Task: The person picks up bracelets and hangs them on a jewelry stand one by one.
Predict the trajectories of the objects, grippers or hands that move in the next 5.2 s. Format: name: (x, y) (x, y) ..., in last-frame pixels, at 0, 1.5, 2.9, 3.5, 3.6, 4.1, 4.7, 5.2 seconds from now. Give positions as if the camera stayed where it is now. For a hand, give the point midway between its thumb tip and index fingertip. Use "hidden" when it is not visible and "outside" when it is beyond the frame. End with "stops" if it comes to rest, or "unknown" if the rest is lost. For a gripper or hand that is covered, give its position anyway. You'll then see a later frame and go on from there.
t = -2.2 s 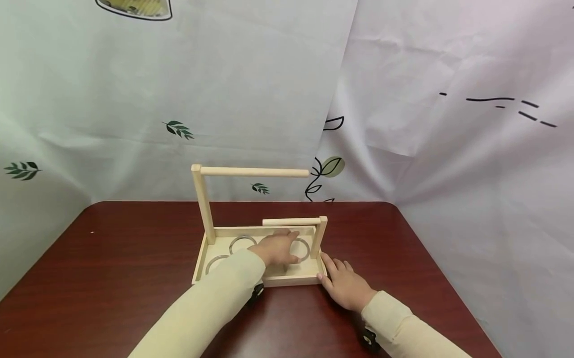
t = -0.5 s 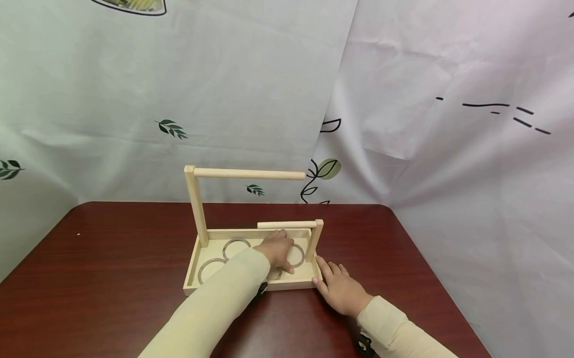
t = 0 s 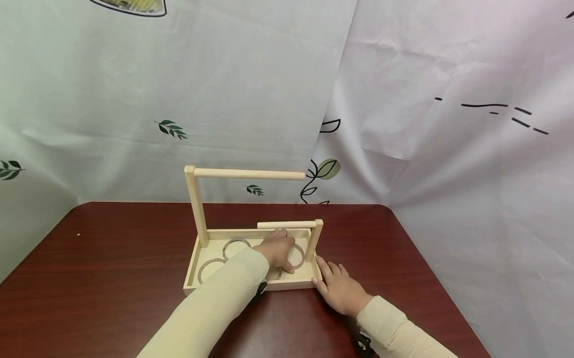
translucent pale lilac bangle: (291, 256) (269, 238) (240, 220) (241, 220) (242, 220) (250, 222) (259, 224) (268, 226)
left hand: (290, 262) (264, 241) (235, 221) (237, 221) (238, 221) (246, 225) (255, 226) (264, 228)

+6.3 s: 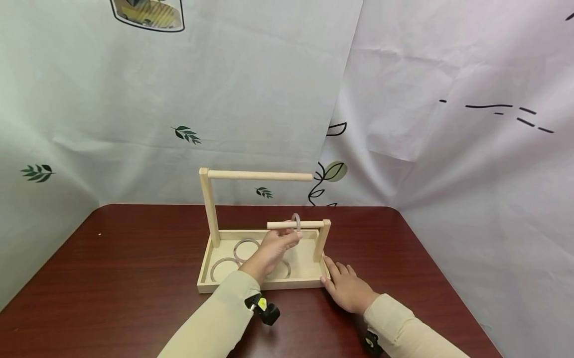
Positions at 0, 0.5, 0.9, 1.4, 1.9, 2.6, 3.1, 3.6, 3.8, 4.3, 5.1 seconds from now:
translucent pale lilac bangle: (296, 227) (303, 228) (307, 228) (311, 229) (314, 230) stops
left hand: (295, 234) (303, 235) (307, 234) (310, 234) (313, 234) (314, 235) (317, 233) (317, 234) (318, 234) (318, 235) (310, 230)

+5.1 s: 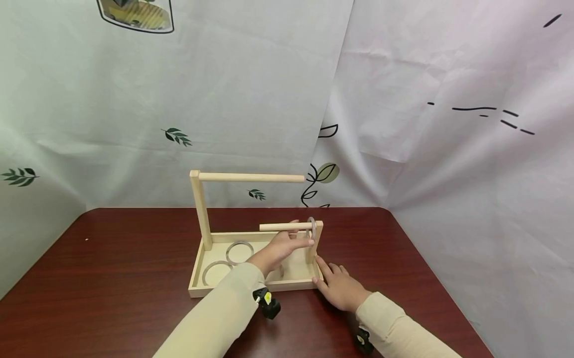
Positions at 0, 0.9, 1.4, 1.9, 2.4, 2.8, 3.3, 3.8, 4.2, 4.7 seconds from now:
left hand: (303, 231) (284, 243) (275, 246) (267, 249) (265, 257) (266, 264) (265, 266) (267, 268) (267, 270) (264, 275)

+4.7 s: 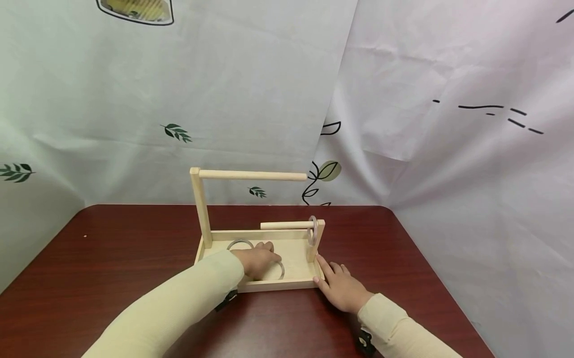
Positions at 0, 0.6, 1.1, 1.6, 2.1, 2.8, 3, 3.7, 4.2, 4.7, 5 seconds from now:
translucent pale lilac bangle: (270, 271) (271, 269) (270, 267) (268, 262) (262, 253) (253, 245) (251, 244) (244, 241) (242, 236) (243, 230) (246, 228)
left hand: (265, 274) (263, 275) (263, 275) (261, 270) (255, 259) (247, 248) (244, 248) (239, 245) (238, 239) (239, 233) (242, 231)

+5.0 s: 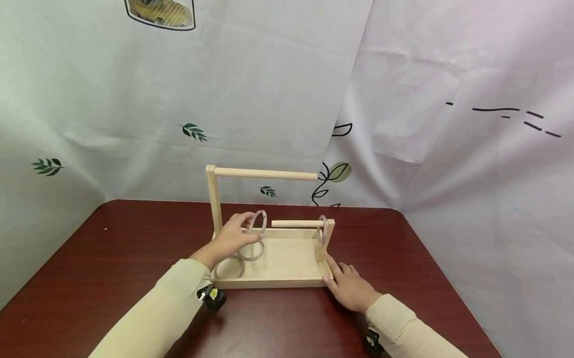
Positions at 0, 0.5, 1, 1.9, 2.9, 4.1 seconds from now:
translucent pale lilac bangle: (257, 225) (265, 223) (273, 223) (284, 226) (295, 228) (294, 228)
left hand: (254, 228) (261, 225) (270, 226) (282, 229) (291, 232) (290, 231)

